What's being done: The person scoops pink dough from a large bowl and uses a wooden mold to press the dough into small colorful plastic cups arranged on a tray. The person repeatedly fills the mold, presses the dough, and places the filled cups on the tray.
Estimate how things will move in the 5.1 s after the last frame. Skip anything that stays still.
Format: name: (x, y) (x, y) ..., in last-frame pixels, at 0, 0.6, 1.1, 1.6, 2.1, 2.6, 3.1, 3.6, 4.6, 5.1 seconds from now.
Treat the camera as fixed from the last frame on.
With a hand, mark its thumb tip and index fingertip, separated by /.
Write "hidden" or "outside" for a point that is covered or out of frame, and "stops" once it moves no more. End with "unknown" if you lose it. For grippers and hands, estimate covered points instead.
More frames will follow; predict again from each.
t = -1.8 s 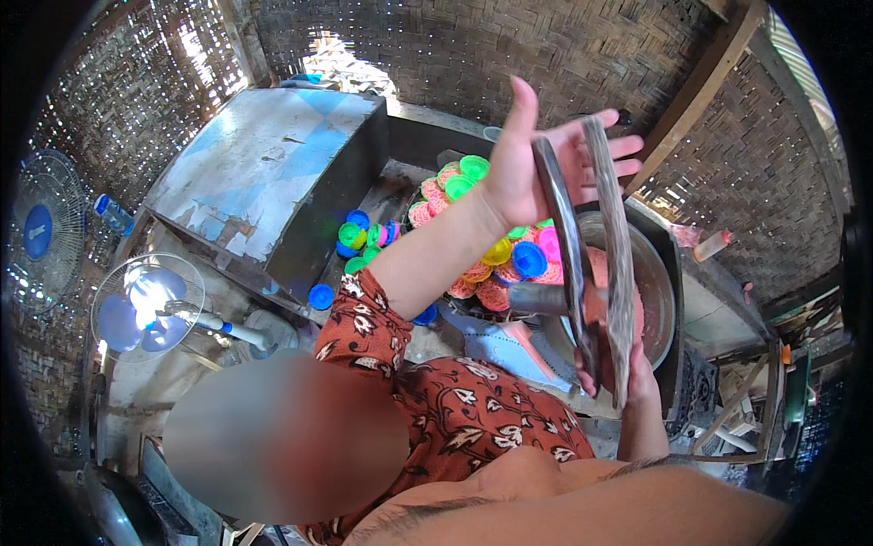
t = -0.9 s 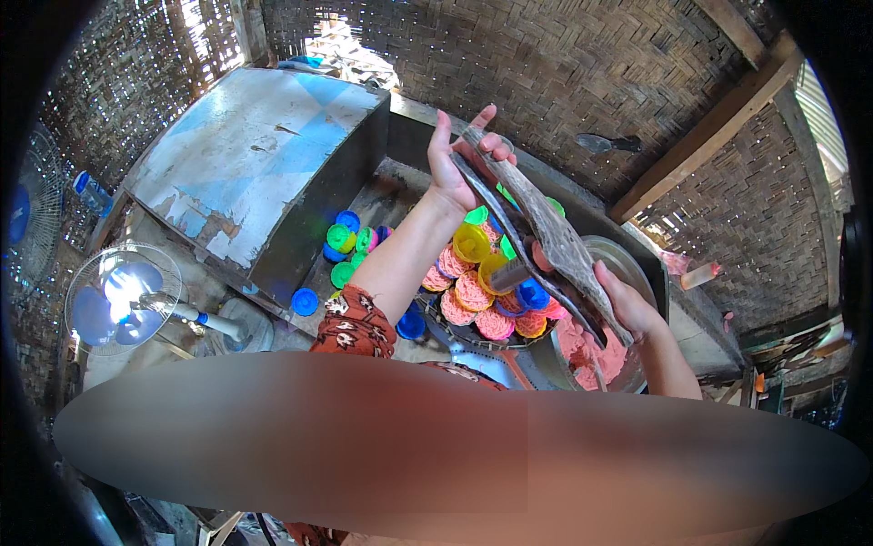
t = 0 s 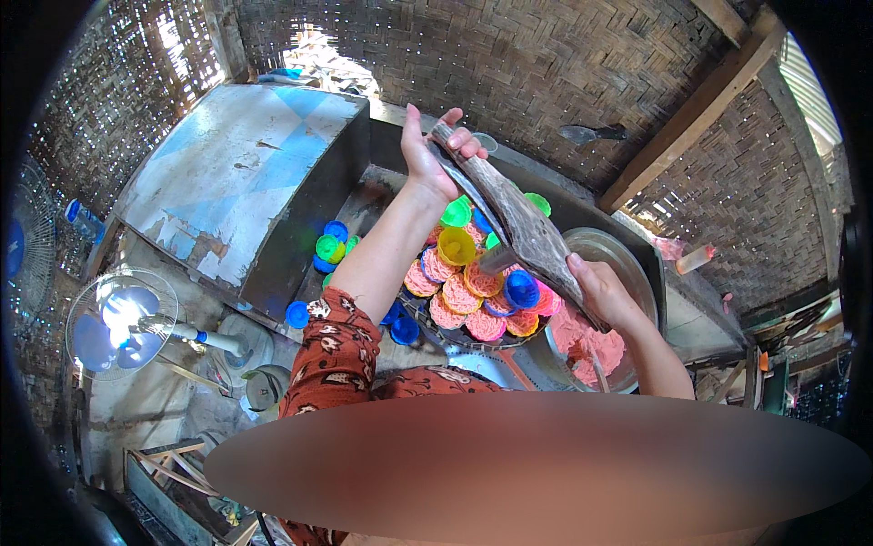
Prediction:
dark wooden press mold with metal tube: (510, 247) (487, 250) (563, 228) (616, 346) (602, 295) (305, 275) (284, 231) (315, 232) (501, 297) (598, 319)
wooden plunger with white piston: (528, 229) (509, 235) (594, 219) (687, 399) (690, 341) (431, 216) (371, 217) (370, 253) (571, 341) (554, 353)
wooden-handled dough spatula: (597, 366) hidden hidden hidden hidden (599, 356) (653, 344) (614, 367) (667, 351) (715, 370)
left hand: (410, 106)/(457, 113) (397, 95)/(450, 104) (572, 242)/(570, 212) (580, 345)/(583, 327) (607, 333)/(619, 289) (289, 277)/(318, 236) (260, 239)/(292, 210) (294, 253)/(326, 219) (533, 324)/(536, 295) (600, 330)/(603, 302)
right hand: (573, 257)/(564, 284) (552, 272)/(538, 297) (605, 296)/(599, 257) (636, 390)/(683, 368) (705, 371)/(727, 358) (590, 367)/(592, 358) (648, 357)/(647, 354) (607, 385)/(607, 384) (653, 360)/(643, 362) (691, 357)/(693, 332)

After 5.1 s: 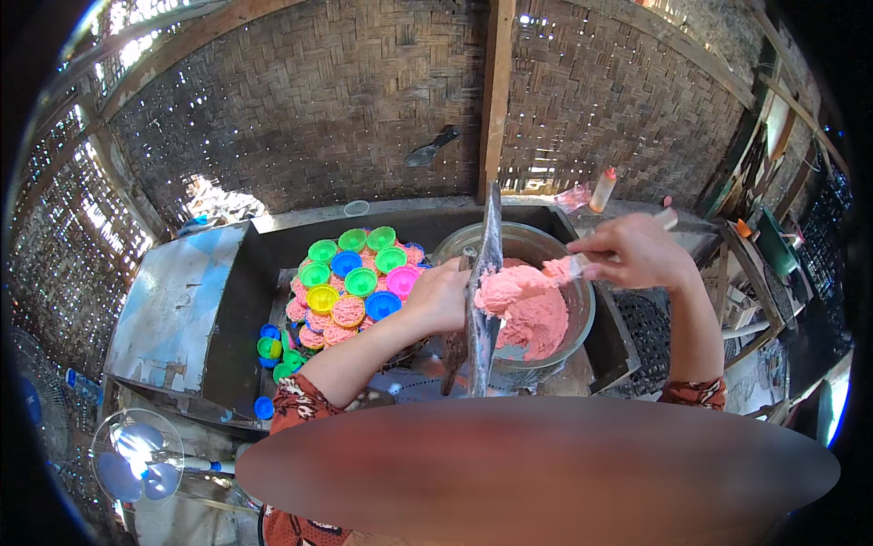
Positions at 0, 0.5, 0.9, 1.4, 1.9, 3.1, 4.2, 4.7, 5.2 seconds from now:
dark wooden press mold with metal tube: (483, 298) (473, 269) (498, 272) (494, 265) (493, 246) (372, 212) (351, 288) (373, 287) (347, 302)
wooden plunger with white piston: (456, 348) (472, 324) (477, 330) (472, 324) (503, 309) (442, 297) (387, 272) (384, 275) (388, 246)
wooden-handled dough spatula: (573, 265) (566, 272) (581, 268) (550, 275) (545, 279) (581, 289) hidden hidden hidden
left hand: (488, 306)/(481, 281) (479, 279)/(472, 261) (504, 285)/(497, 262) (487, 281)/(481, 264) (495, 260)/(482, 234) (409, 232)/(402, 219) (368, 317)/(365, 295) (396, 319)/(392, 290) (257, 239)/(269, 128)
right hand: (590, 275)/(579, 250) (588, 288)/(589, 270) (598, 275)/(611, 264) (568, 280)/(569, 278) (552, 291)/(555, 288) (586, 294)/(596, 296) (402, 340)/(383, 270) (398, 347)/(383, 278) (488, 279)/(440, 350)

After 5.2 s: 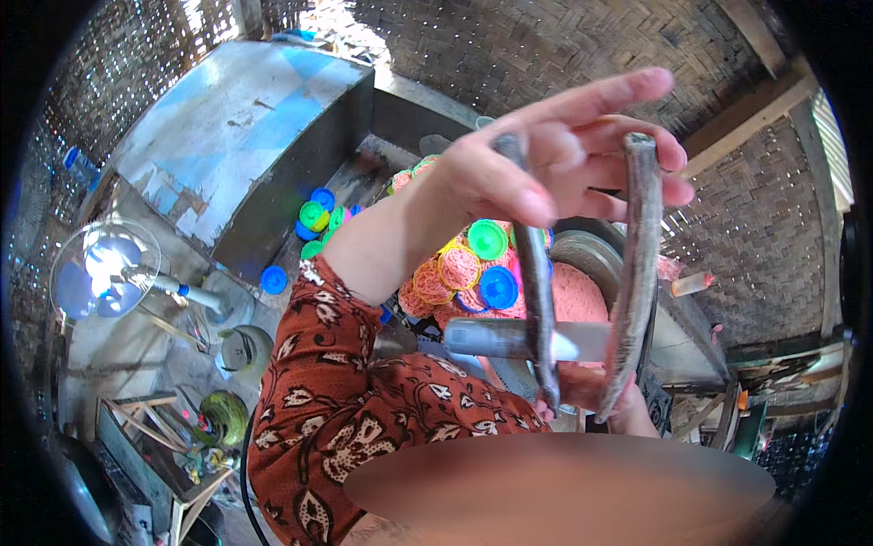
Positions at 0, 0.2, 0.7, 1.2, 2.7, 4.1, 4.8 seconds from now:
dark wooden press mold with metal tube: (535, 321) (565, 293) (543, 284) (548, 278) (532, 234) (503, 224) (579, 194)
wooden plunger with white piston: (633, 314) (632, 284) (593, 272) (590, 268) (560, 221) (526, 213) (607, 186)
left hand: (551, 211)/(647, 61) (574, 108)/(606, 89) (489, 96)/(544, 110) (488, 96)/(535, 116) (461, 75)/(511, 84) (430, 69)/(466, 86) (539, 163)/(570, 140)
right hand: (640, 372)/(535, 375) (666, 336)/(572, 353) (635, 322)/(586, 339) (626, 315)/(592, 334) (607, 258)/(576, 286) (572, 267)/(569, 298) (614, 273)/(578, 274)

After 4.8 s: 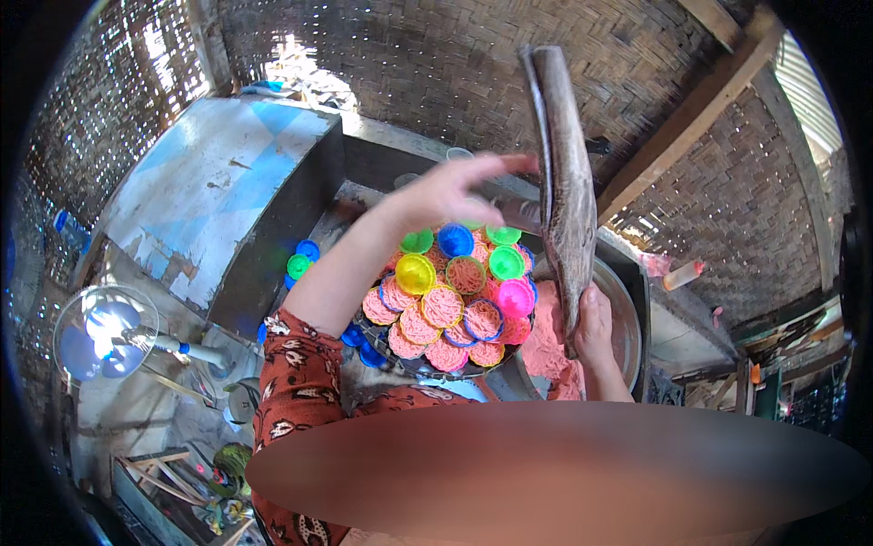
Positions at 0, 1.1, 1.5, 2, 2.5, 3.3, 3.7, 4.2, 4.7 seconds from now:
dark wooden press mold with metal tube: (542, 212) (499, 285) (359, 274) (196, 285) (194, 269) (196, 268) (207, 260) (358, 255) (507, 255)
wooden plunger with white piston: (569, 198) (702, 396) (542, 284) (269, 209) (233, 197) (240, 223) (263, 230) (407, 279) (546, 324)
wooden-handled dough spatula: hidden (629, 422) (629, 422) (591, 374) (613, 369) (603, 374) (592, 383) (592, 377) (647, 348)
left hand: (492, 193)/(521, 162) (520, 335)/(533, 308) (369, 276)/(395, 239) (171, 272)/(185, 251) (174, 261)/(186, 242) (171, 257)/(186, 234) (200, 244)/(223, 225) (386, 187)/(408, 182) (511, 276)/(514, 263)
right hand: (589, 284)/(555, 291) (736, 436)/(757, 428) (581, 350)/(613, 314) (581, 384)/(591, 370) (617, 377)/(617, 378) (601, 384)/(602, 384) (583, 396)/(584, 390) (573, 379)/(575, 386) (645, 359)/(631, 373)

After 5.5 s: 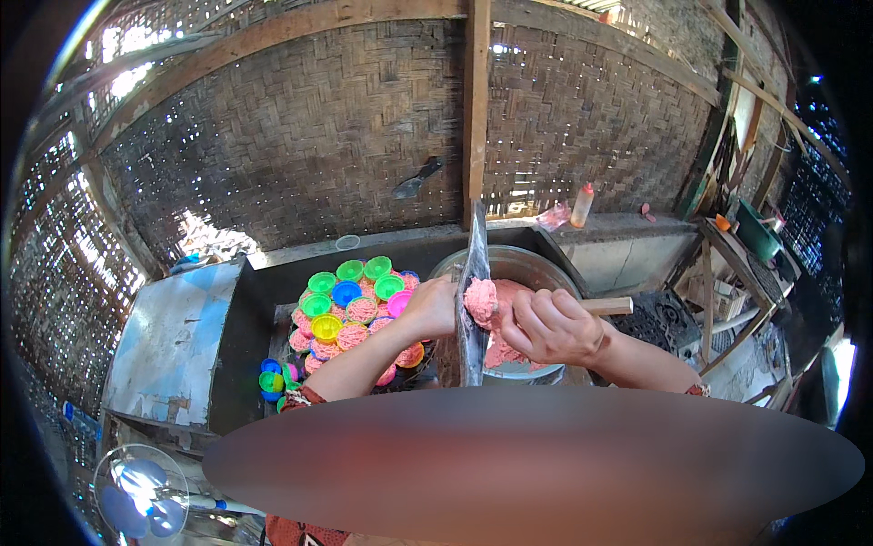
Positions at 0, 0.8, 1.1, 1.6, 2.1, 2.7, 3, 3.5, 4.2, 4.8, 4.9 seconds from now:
dark wooden press mold with metal tube: (473, 300) (486, 294) (476, 293) (456, 267) (460, 263) (471, 277) (451, 271) (406, 255) (208, 374) (178, 415) (180, 413)
wooden plunger with white piston: (449, 358) (467, 353) (457, 356) (464, 342) (475, 321) (475, 348) (474, 340) (461, 327) (291, 355) (246, 395) (249, 392)
wooden-handled dough spatula: (546, 311) (547, 282) (527, 288) (579, 285) (550, 291) (524, 282) (527, 306) (566, 291) (519, 351) stops
left hand: (481, 317)/(473, 295) (490, 309)/(485, 288) (484, 304)/(473, 290) (468, 283)/(464, 272) (466, 275)/(466, 261) (475, 288)/(474, 275) (462, 274)/(465, 268) (435, 273)/(432, 259) (205, 358)/(205, 346) (176, 406)/(174, 394) unknown
right hand: (523, 312)/(521, 306) (555, 282)/(570, 280) (514, 303)/(517, 287) (588, 294)/(588, 279) (550, 298)/(557, 287) (525, 293)/(532, 279) (529, 315)/(532, 301) (569, 301)/(569, 297) (436, 428)/(434, 420) (426, 416)/(429, 414) (429, 415)/(430, 411)

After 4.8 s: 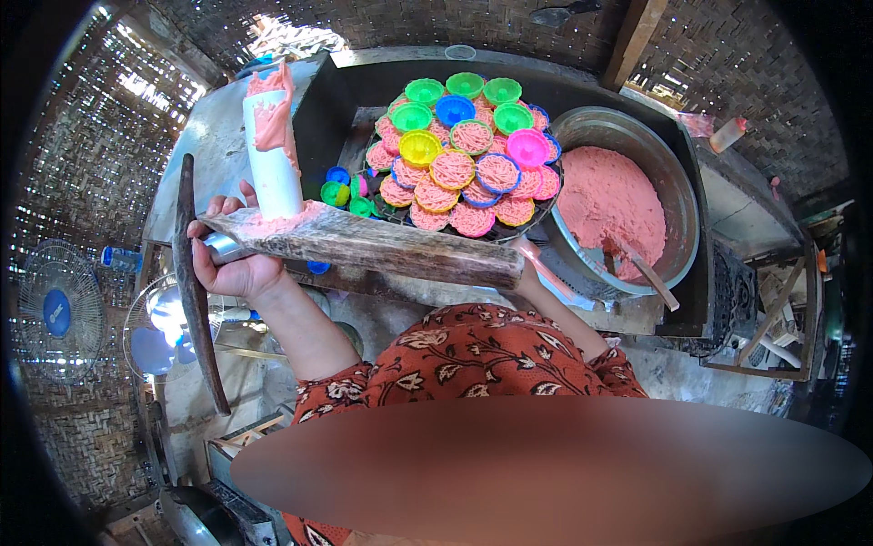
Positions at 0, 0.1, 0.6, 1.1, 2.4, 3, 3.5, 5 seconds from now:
dark wooden press mold with metal tube: (195, 259) (198, 256) (212, 237) (207, 218) (398, 136) (423, 141) (350, 150) (408, 112)
wooden plunger with white piston: (289, 225) (294, 221) (318, 202) (325, 173) (457, 99) (438, 119) (411, 62) (434, 75)
right hand: (494, 272)/(497, 271) (497, 273)/(499, 268) (493, 275)/(495, 273) (626, 238)/(630, 216) (479, 218)/(444, 116) (457, 225)/(437, 119) (547, 132)/(481, 188) (510, 107)/(508, 134)

